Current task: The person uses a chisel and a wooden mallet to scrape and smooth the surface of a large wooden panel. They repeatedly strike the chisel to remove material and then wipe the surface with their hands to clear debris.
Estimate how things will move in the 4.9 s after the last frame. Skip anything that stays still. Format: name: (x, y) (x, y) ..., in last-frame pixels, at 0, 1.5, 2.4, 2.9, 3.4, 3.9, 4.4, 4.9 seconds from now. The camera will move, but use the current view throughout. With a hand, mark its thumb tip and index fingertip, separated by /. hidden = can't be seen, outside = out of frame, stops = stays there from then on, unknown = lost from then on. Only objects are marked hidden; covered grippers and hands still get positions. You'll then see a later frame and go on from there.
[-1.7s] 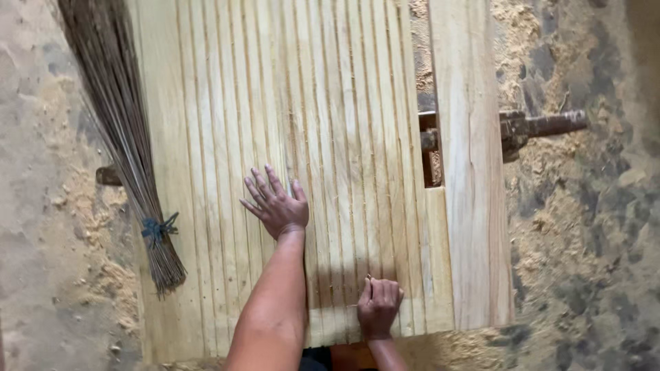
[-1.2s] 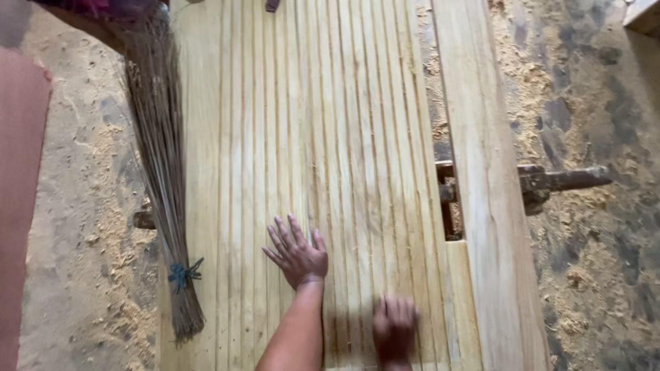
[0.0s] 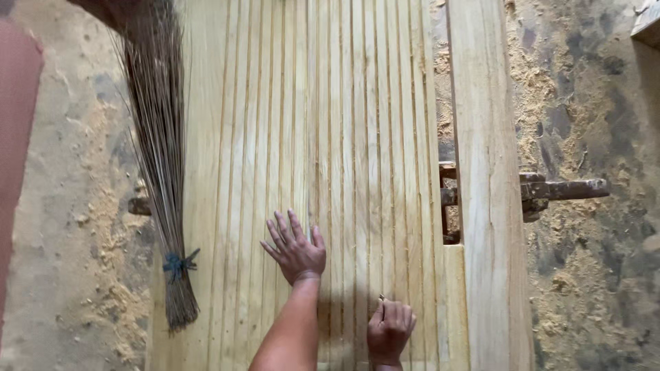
small dark reddish-brown folded sandpaper strip: (382, 301) (390, 242) (381, 228) (374, 165) (375, 149) (372, 132) (374, 126) (373, 143)
left hand: (313, 232)/(287, 214) (320, 256)/(293, 237) (397, 238)/(383, 238) (383, 171)/(382, 174) (383, 160)/(380, 161) (381, 143)/(379, 145) (384, 134)/(381, 138) (382, 137)/(380, 141)
right hand: (381, 297)/(382, 300) (452, 225)/(483, 203) (453, 217)/(483, 193) (453, 217)/(483, 191) (455, 216)/(484, 190) (451, 214)/(481, 190) (447, 211)/(478, 186) (446, 205)/(476, 180)

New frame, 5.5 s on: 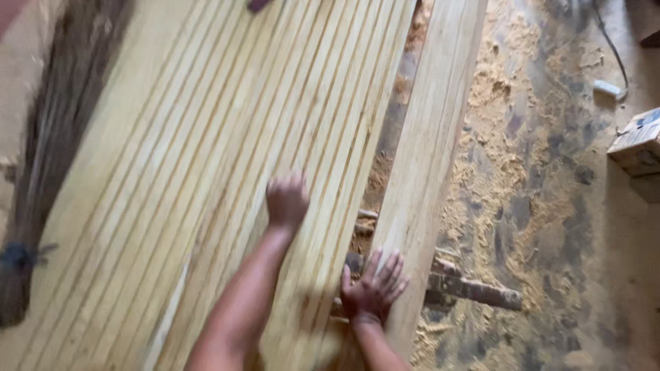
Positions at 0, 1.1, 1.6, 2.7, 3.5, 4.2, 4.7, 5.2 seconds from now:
small dark reddish-brown folded sandpaper strip: (303, 176) (285, 230) (290, 208) (292, 196) (303, 158) (301, 152) outside (265, 343)
left hand: (304, 176)/(302, 174) (286, 229)/(285, 228) (292, 208)/(288, 210) (295, 198)/(293, 198) (301, 159)/(301, 161) (301, 160)/(297, 165) outside (261, 363)/(261, 363)
right hand: (350, 274)/(383, 255) (347, 271)/(383, 252) (347, 272)/(383, 253) (348, 269)/(382, 250) (348, 270)/(382, 251) (344, 276)/(378, 256) (351, 279)/(386, 260) (355, 286)/(388, 266)

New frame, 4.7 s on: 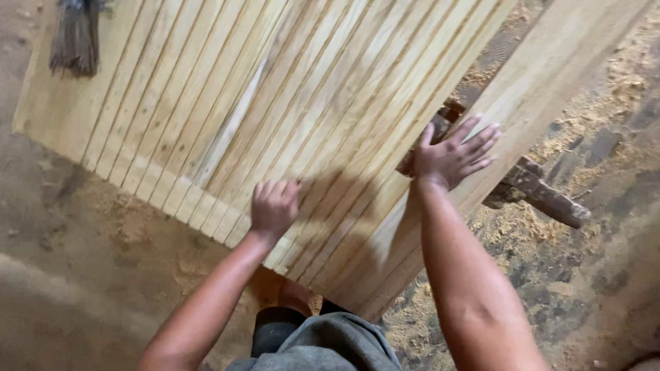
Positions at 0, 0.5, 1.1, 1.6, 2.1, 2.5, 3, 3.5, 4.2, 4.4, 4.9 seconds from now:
small dark reddish-brown folded sandpaper strip: (298, 183) (327, 154) (340, 138) (345, 143) (330, 160) (348, 129) (344, 131) (352, 122) (314, 185) (289, 229) (292, 220)
left hand: (299, 188)/(295, 191) (322, 168)/(321, 168) (341, 140)/(328, 133) (281, 95)/(255, 57) (277, 89)/(251, 50) (277, 86)/(249, 46) (275, 85)/(249, 45) (276, 87)/(250, 48) (277, 87)/(250, 50) (276, 88)/(251, 51) (273, 85)/(247, 44)
right hand: (434, 124)/(484, 117) (437, 132)/(484, 125) (441, 132)/(489, 123) (441, 138)/(461, 134) (329, 160)/(329, 160) (344, 134)/(346, 132) (342, 133)/(343, 132) (348, 125)/(348, 128) (317, 180)/(318, 182) (295, 218)/(297, 218) (298, 209)/(294, 215)

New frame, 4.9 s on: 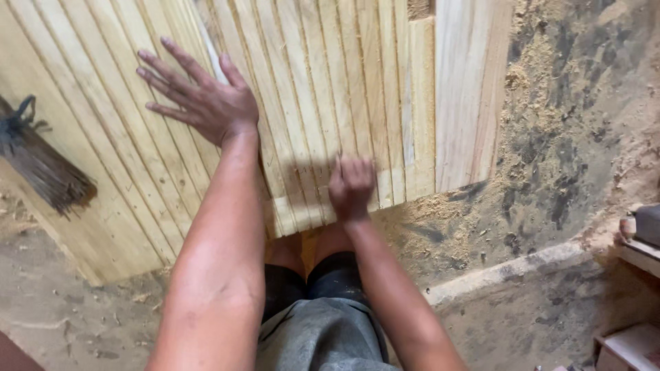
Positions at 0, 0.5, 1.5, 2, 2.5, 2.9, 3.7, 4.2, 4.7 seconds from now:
small dark reddish-brown folded sandpaper strip: (339, 163) (341, 170) (332, 111) (332, 96) (330, 76) (324, 8) (328, 42) (329, 56) (344, 145)
left hand: (213, 54)/(150, 35) (219, 64)/(162, 48) (216, 58)/(158, 42) (217, 56)/(157, 37) (218, 56)/(158, 37) (218, 55)/(157, 36) (216, 52)/(154, 31) (217, 52)/(156, 34) (222, 54)/(161, 38)
right hand: (338, 152)/(339, 159) (338, 164)/(338, 166) (330, 100)/(330, 100) (330, 87)/(329, 85) (329, 71)/(327, 73) (323, 13)/(319, 18) (325, 34)/(321, 37) (329, 50)/(326, 53) (343, 131)/(340, 136)

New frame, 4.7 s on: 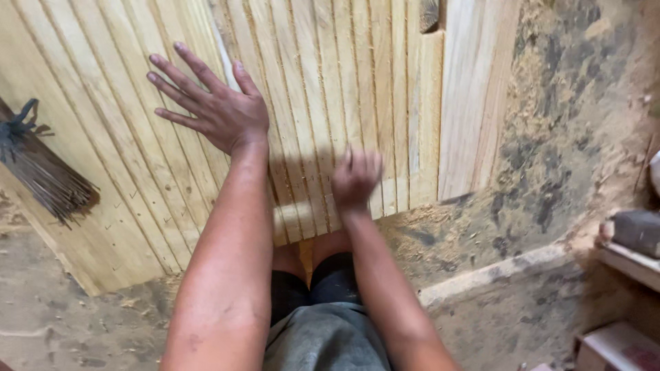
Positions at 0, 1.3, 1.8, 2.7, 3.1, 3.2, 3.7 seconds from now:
small dark reddish-brown folded sandpaper strip: (350, 156) (362, 207) (352, 197) (358, 197) (350, 132) (353, 147) (347, 85)
left hand: (235, 65)/(175, 46) (241, 69)/(183, 59) (238, 76)/(182, 64) (242, 72)/(184, 60) (236, 69)/(178, 56) stops
right hand: (350, 143)/(347, 147) (360, 194)/(362, 194) (351, 189)/(352, 194) (359, 194)/(360, 197) (351, 141)/(350, 143) (352, 154)/(351, 149) (349, 96)/(346, 93)

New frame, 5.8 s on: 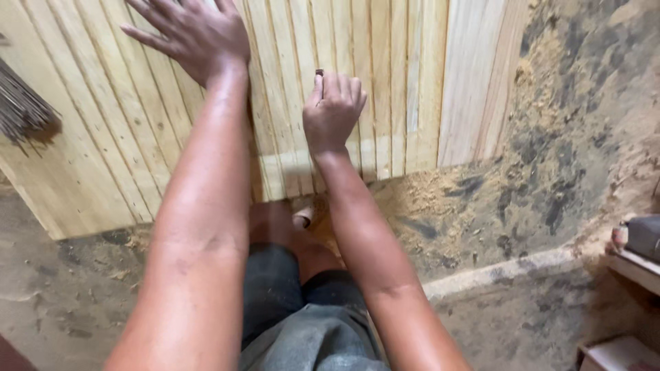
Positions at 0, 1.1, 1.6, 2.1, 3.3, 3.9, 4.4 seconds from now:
small dark reddish-brown folded sandpaper strip: (320, 78) outside outside outside outside (316, 7) (319, 5)
right hand: (321, 84)/(321, 88) (322, 7)/(322, 6) (324, 6)/(323, 6) (317, 8)/(318, 12) (315, 6)/(316, 12) (312, 8)/(314, 13) (319, 14)/(319, 22)

